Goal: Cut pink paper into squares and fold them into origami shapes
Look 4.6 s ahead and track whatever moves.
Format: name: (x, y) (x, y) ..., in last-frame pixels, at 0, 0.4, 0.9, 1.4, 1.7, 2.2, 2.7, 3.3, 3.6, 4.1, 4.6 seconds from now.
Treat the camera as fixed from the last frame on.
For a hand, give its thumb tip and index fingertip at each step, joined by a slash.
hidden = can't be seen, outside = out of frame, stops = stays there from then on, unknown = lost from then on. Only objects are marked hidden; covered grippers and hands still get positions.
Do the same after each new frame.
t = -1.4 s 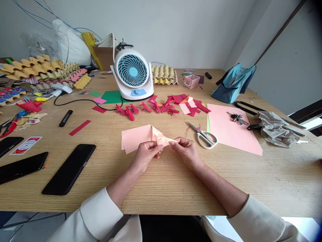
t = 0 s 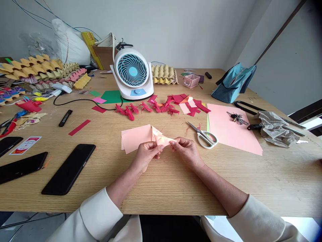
left hand: (166, 146)/(164, 147) (166, 146)/(164, 148) (166, 146)/(164, 149) (168, 147)/(166, 149) (167, 146)/(162, 151) (167, 146)/(165, 149) (167, 145)/(164, 150) (166, 145)/(162, 150) (165, 144)/(161, 147) (165, 144)/(161, 148) (159, 139)/(155, 142)
right hand: (171, 142)/(172, 148) (171, 142)/(173, 148) (172, 141)/(174, 148) (167, 146)/(171, 150) (167, 146)/(172, 149) (164, 149)/(168, 151) (164, 149)/(167, 151) (163, 150)/(168, 152) stops

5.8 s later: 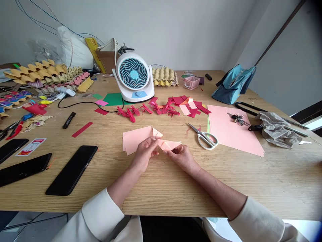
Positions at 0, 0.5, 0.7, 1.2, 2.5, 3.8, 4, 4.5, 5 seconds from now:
folded pink paper triangle: (168, 145) (166, 146) (166, 147) (166, 148) (162, 143) stops
left hand: (159, 140)/(160, 140) (165, 145)/(164, 149) (165, 145)/(163, 149) (163, 142)/(161, 150) (167, 146)/(165, 146) (170, 150)/(167, 150) (170, 149)/(167, 150) (169, 149)/(167, 151) (169, 149)/(165, 154)
right hand: (163, 152)/(168, 156) (162, 153)/(162, 155) (162, 153)/(164, 157) (161, 153)/(161, 156) (170, 143)/(174, 152) (170, 144)/(173, 151) (169, 144)/(172, 151) (169, 145)/(171, 152) (167, 147)/(171, 152)

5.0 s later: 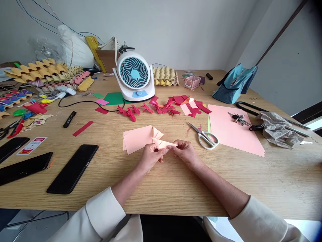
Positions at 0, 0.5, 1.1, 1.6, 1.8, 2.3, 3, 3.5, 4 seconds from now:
left hand: (170, 148)/(166, 153) (166, 146)/(162, 152) (163, 142)/(161, 150) (160, 141)/(153, 151) (160, 141)/(157, 149) (158, 137)/(162, 142) (156, 137)/(160, 139) (165, 142)/(165, 144) (162, 141)/(161, 146)

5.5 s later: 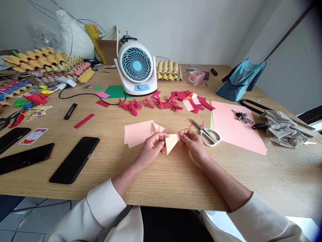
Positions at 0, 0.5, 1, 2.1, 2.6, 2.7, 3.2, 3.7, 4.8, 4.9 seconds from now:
folded pink paper triangle: (171, 142) (169, 140) (166, 146) (170, 152) (170, 155) (170, 156) (169, 156) (167, 159) (172, 158) (173, 158)
left hand: (166, 142)/(169, 138) (167, 140)/(166, 134) (165, 143)/(166, 139) (165, 146)/(164, 150) (164, 146)/(167, 150) (164, 145)/(168, 147) (163, 144)/(166, 148) (163, 146)/(168, 149) (171, 164)/(171, 155) (171, 164)/(171, 154)
right hand: (179, 133)/(179, 135) (178, 134)/(179, 137) (172, 142)/(172, 140) (172, 147)/(170, 147) (174, 149)/(169, 150) (173, 150)/(167, 150) (168, 148)/(167, 149) (170, 152)/(172, 156) (176, 157)/(180, 158) (178, 156)/(181, 157)

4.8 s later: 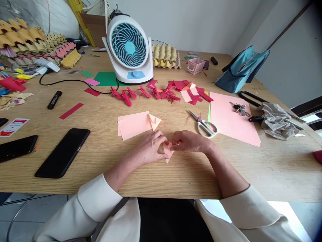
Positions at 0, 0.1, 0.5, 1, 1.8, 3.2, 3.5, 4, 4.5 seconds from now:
left hand: (167, 156)/(167, 147) (167, 156)/(168, 147) (168, 158)/(168, 147) (169, 159)/(169, 146) (171, 160)/(179, 157) (163, 153)/(172, 146) (165, 142)/(166, 143) (164, 141)/(164, 144) (165, 139)/(163, 143)
right hand: (172, 149)/(176, 150) (174, 149)/(178, 149) (179, 150)/(178, 150) (176, 151)/(180, 153) (180, 150)/(181, 153) (178, 147)/(182, 150) stops

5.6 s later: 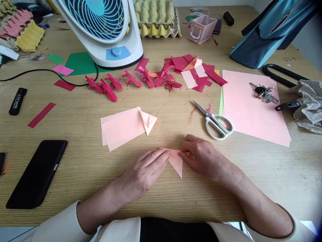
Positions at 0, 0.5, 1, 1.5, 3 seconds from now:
left hand: (159, 169)/(170, 159) (158, 169)/(169, 159) (159, 168)/(169, 158) (162, 169)/(172, 157) (178, 186)/(177, 157)

